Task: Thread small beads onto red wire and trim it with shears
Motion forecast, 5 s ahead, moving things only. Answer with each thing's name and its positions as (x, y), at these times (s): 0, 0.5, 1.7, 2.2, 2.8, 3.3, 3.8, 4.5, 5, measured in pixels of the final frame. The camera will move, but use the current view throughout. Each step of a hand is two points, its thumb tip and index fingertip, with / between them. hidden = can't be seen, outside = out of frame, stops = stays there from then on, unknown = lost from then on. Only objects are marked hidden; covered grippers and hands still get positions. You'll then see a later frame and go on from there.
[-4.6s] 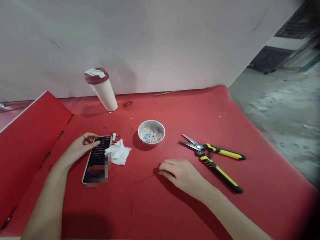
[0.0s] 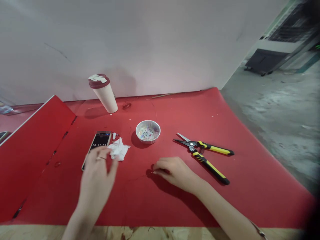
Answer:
thin red wire: (146, 175) (153, 180) (162, 175) (164, 181) (160, 183) (157, 180) (158, 179) (161, 181) (162, 176)
left hand: (120, 157)/(115, 152) (150, 181)/(151, 188) (171, 194)/(164, 206) (168, 217)/(157, 222) (168, 228)/(159, 229) (166, 211)/(158, 218) (168, 217)/(158, 217) (169, 214)/(157, 219) (169, 219)/(157, 222)
right hand: (155, 170)/(155, 173) (153, 183)/(156, 188) (163, 156)/(157, 155) (156, 158)/(155, 156) (154, 154)/(158, 139) (162, 160)/(154, 156) (156, 166)/(151, 157) (163, 162)/(152, 153) (164, 151)/(155, 146)

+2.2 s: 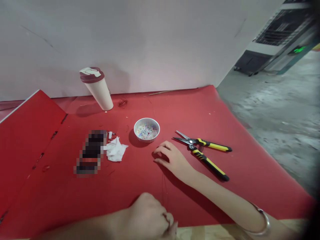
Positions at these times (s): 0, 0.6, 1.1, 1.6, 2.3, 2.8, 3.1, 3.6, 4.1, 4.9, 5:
thin red wire: (164, 181) (161, 183) (158, 181) (158, 179) (162, 182) (162, 176) (162, 175) (162, 174) (162, 173) (159, 170) (159, 170)
left hand: (171, 219)/(159, 225) (171, 232)/(162, 233) (168, 213)/(160, 222) (169, 218)/(160, 220) (171, 216)/(159, 222) (171, 221)/(159, 226) (172, 226)/(162, 224) (170, 227)/(164, 224) (168, 218)/(159, 220) (164, 204)/(158, 216) (164, 203)/(158, 216)
right hand: (156, 157)/(155, 155) (153, 154)/(157, 138) (162, 159)/(154, 155) (156, 166)/(150, 157) (163, 162)/(151, 153) (164, 150)/(155, 145) (163, 147)/(156, 143) (162, 145)/(160, 141) (163, 146)/(156, 142) (157, 160)/(159, 132) (157, 160)/(158, 134)

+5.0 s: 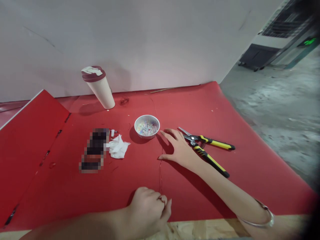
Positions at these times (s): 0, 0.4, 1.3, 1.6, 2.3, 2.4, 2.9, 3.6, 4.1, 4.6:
left hand: (166, 198)/(160, 210) (166, 198)/(160, 208) (164, 199)/(162, 205) (164, 199)/(162, 206) (163, 199)/(162, 205) (163, 199)/(162, 205) (163, 199)/(162, 205) (162, 199)/(162, 204) (161, 197)/(162, 203) (161, 197)/(161, 201)

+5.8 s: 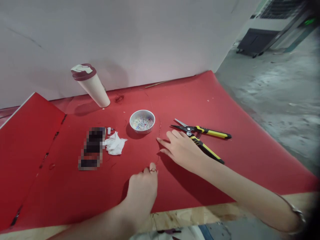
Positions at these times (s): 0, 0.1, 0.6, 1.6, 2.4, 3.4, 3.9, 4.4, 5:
yellow and black shears: (194, 134) (194, 134) (194, 134) (194, 134) (194, 134) (194, 134) (194, 133) (209, 171) (181, 187)
thin red wire: (158, 150) (158, 151) (157, 155) (157, 156) (157, 155) (156, 153) (160, 154) (155, 151) (165, 151)
left hand: (149, 173)/(151, 168) (145, 178)/(148, 174) (154, 195)/(152, 180) (157, 199)/(158, 195) (154, 184)/(155, 180) (140, 170)/(144, 176) (152, 162)/(150, 169) (146, 155)/(144, 160) (154, 161)/(149, 165)
right hand: (161, 148)/(159, 139) (159, 153)/(159, 138) (154, 175)/(158, 137) (156, 178)/(158, 138) (155, 171)/(159, 138) (170, 150)/(184, 129) (193, 143)/(204, 128) (224, 171)/(203, 187) (183, 186)/(183, 196)

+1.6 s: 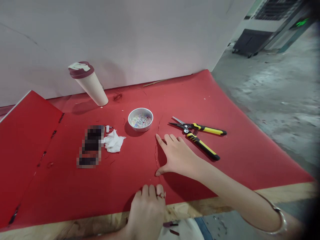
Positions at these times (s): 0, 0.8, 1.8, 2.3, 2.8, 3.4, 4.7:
yellow and black shears: (191, 132) (191, 132) (191, 132) (191, 131) (204, 166) (178, 181) (176, 179)
thin red wire: (155, 153) (155, 152) (154, 150) (157, 151) (153, 148) (163, 148) (168, 142)
left hand: (155, 194)/(156, 190) (152, 180)/(153, 176) (139, 166)/(142, 172) (150, 159)/(149, 165) (145, 151)/(143, 157) (152, 157)/(147, 162) (153, 157)/(147, 163)
right hand: (154, 175)/(156, 135) (153, 168)/(157, 135) (168, 147)/(182, 127) (190, 140)/(201, 125) (219, 164)/(200, 181) (180, 180)/(180, 190) (176, 183)/(176, 190)

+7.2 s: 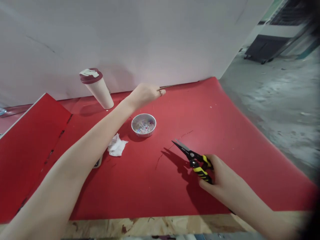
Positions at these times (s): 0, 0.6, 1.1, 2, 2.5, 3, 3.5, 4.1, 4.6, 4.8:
yellow and black shears: (199, 164) (197, 163) (215, 158) (205, 140) (188, 149) (204, 155) (197, 167) (199, 179) (192, 166) (192, 166)
thin red wire: (171, 145) (171, 145) (171, 145) (171, 145) (171, 145) (171, 145) (171, 145) (163, 163) (166, 164) (166, 165)
tangled length of red wire: (149, 120) (148, 107) (133, 115) stops
left hand: (157, 92)/(159, 94) (159, 84)/(158, 86) (168, 114)/(167, 115) (160, 160)/(158, 164) (167, 163)/(169, 173) (179, 208)/(175, 230) (142, 149)/(144, 157) (176, 153)/(186, 147) (173, 144)/(176, 134) (173, 144)/(177, 133)
right hand: (202, 177)/(201, 165) (205, 174)/(200, 161) (218, 166)/(217, 149) (199, 144)/(199, 139) (198, 172)/(175, 153) (200, 198)/(182, 167) (212, 183)/(208, 159) (226, 195)/(209, 168) (204, 178)/(198, 156) (199, 182)/(191, 156)

